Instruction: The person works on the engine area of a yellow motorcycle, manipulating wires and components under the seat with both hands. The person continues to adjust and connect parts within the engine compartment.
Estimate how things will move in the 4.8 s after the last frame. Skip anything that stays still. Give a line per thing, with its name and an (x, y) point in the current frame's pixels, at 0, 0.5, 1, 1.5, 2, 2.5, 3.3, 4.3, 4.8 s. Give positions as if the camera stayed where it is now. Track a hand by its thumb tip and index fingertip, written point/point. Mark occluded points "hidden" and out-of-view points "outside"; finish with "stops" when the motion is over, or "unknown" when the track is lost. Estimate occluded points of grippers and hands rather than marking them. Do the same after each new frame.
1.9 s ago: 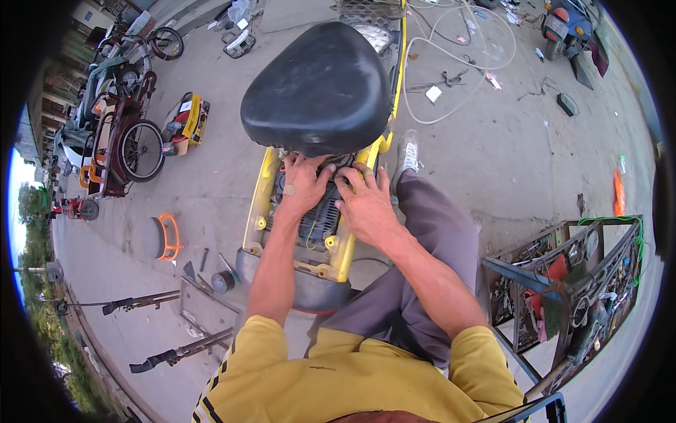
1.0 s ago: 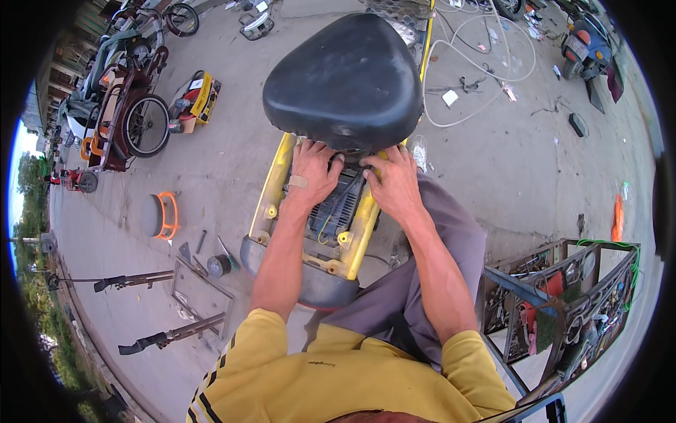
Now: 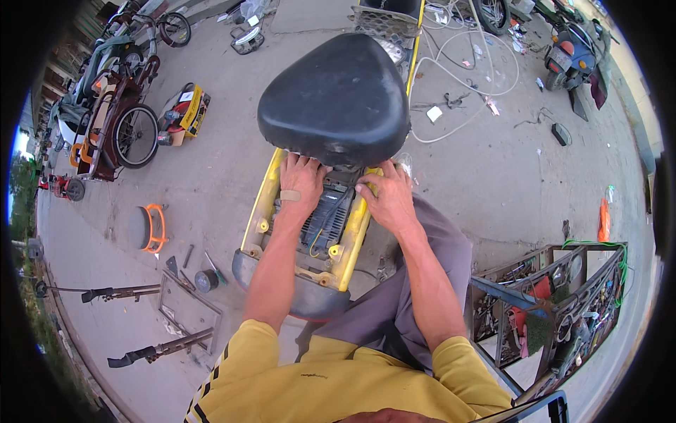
bundle of electrical wires with connectors: (342, 174) (344, 167) (341, 167) (346, 166) (346, 164) (347, 165) (348, 163) (332, 162) (323, 161)
left hand: (326, 169)/(316, 161) (327, 161)/(318, 158) (328, 160)/(320, 153) (329, 159)/(314, 143) (328, 159)/(312, 145) (333, 170)/(325, 161) (340, 171)/(336, 156) (304, 155)/(298, 149) (294, 153)/(288, 144)
right hand: (359, 188)/(361, 183) (361, 181)/(362, 174) (360, 181)/(361, 175) (366, 180)/(366, 176) (367, 181)/(366, 178) (367, 179)/(365, 175) (365, 174)/(363, 157) (374, 173)/(371, 158) (360, 182)/(356, 165)

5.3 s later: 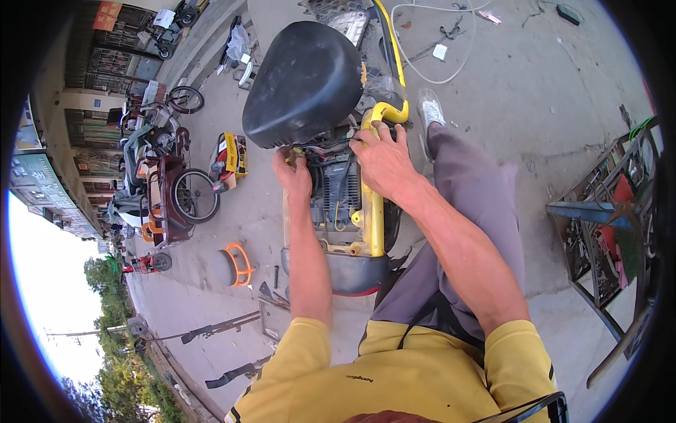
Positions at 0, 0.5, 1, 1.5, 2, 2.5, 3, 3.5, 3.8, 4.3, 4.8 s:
left hand: (297, 158)/(289, 148) (294, 159)/(287, 146) (296, 161)/(285, 150) (302, 161)/(294, 146) (311, 163)/(306, 150) (300, 160)/(296, 152) (293, 159)/(292, 155) stops
right hand: (367, 162)/(358, 145) (379, 154)/(370, 140) (358, 153)/(349, 137) (354, 150)/(350, 134) stops

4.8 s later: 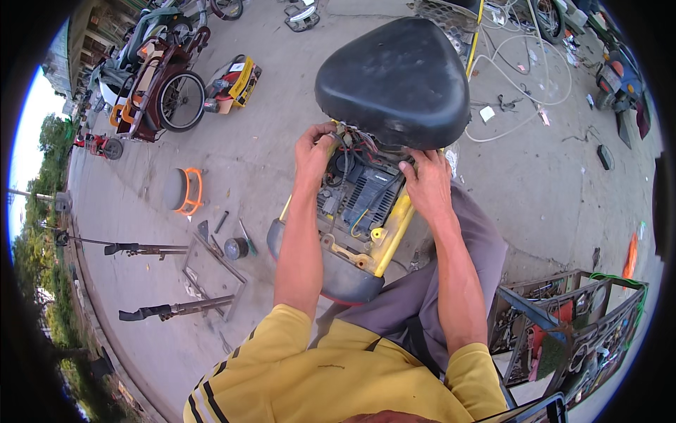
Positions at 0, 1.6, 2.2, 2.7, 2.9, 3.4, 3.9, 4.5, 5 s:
bundle of electrical wires with connectors: (362, 145) (366, 148) (368, 147) (371, 150) (378, 153) (385, 154) (392, 153) stops
left hand: (329, 137)/(334, 130) (339, 140)/(341, 132) (346, 141)/(345, 132) (341, 144)/(346, 136) (351, 145)/(357, 141) (367, 161)/(372, 152) (379, 149)/(372, 143) stops
right hand: (405, 166)/(408, 150) (410, 166)/(408, 151) (410, 164)/(408, 152) (410, 165)/(407, 155) (411, 166)/(408, 156) (408, 169)/(404, 163) (406, 174)/(402, 165) (401, 180)/(396, 171) (404, 183)/(396, 172)

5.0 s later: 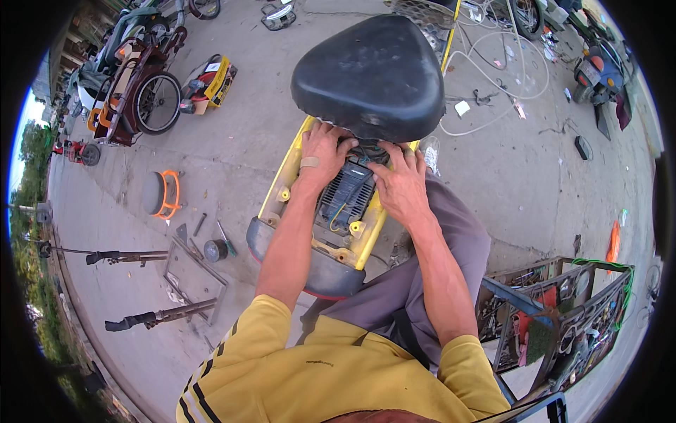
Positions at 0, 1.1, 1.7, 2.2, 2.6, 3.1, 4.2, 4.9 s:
left hand: (353, 143)/(344, 138) (342, 154)/(343, 147) (344, 150)/(343, 144) (342, 162)/(341, 156) (341, 159)/(341, 153) (345, 149)/(344, 144) (352, 155)/(346, 150) (346, 156)/(344, 150)
right hand: (379, 177)/(371, 167) (376, 173)/(367, 158) (375, 173)/(366, 158) (375, 173)/(366, 158) (375, 173)/(366, 158) (373, 174)/(364, 158) (377, 169)/(366, 154) (380, 173)/(370, 158)

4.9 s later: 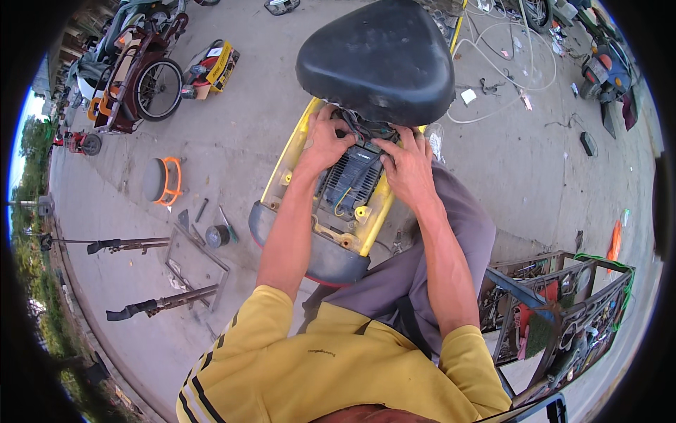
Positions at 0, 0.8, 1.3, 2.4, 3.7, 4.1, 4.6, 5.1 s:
bundle of electrical wires with connectors: (365, 129) (366, 132) (364, 131) (366, 131) (346, 122) (351, 124) stops
left hand: (352, 140)/(350, 134) (357, 141)/(347, 137) (357, 152)/(348, 138) (348, 132)/(344, 133) (307, 102)/(316, 105) (278, 101)/(282, 120) (294, 100)/(295, 124) (296, 100)/(298, 124)
right hand: (386, 158)/(376, 142) (376, 170)/(383, 136) (372, 173)/(383, 134) (391, 157)/(393, 135) (397, 155)/(395, 137) (397, 155)/(394, 137) (382, 170)/(389, 134) (384, 170)/(388, 138)

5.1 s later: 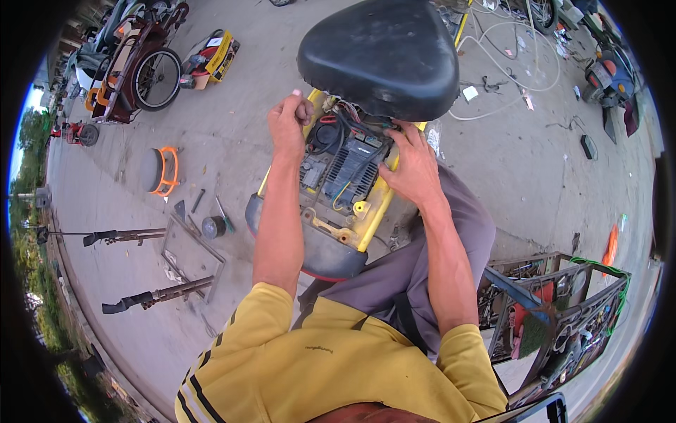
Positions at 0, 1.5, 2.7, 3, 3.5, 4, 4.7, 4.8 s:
bundle of electrical wires with connectors: (354, 117) (354, 117) (345, 116) (347, 115) (350, 118) (357, 122) (367, 132) (368, 132)
left hand: (296, 92)/(298, 116) (297, 91)/(296, 114) (313, 101)/(319, 101) (309, 98)/(317, 99) (330, 105)/(327, 104) (338, 120)/(336, 114) (344, 132)/(348, 125) (343, 133)/(353, 124)
right hand: (384, 165)/(389, 133) (381, 172)/(381, 169) (381, 147)/(379, 130) (382, 146)/(380, 135) (383, 143)/(382, 123) (383, 141)/(383, 121) (381, 151)/(386, 139) (381, 155)/(387, 140)

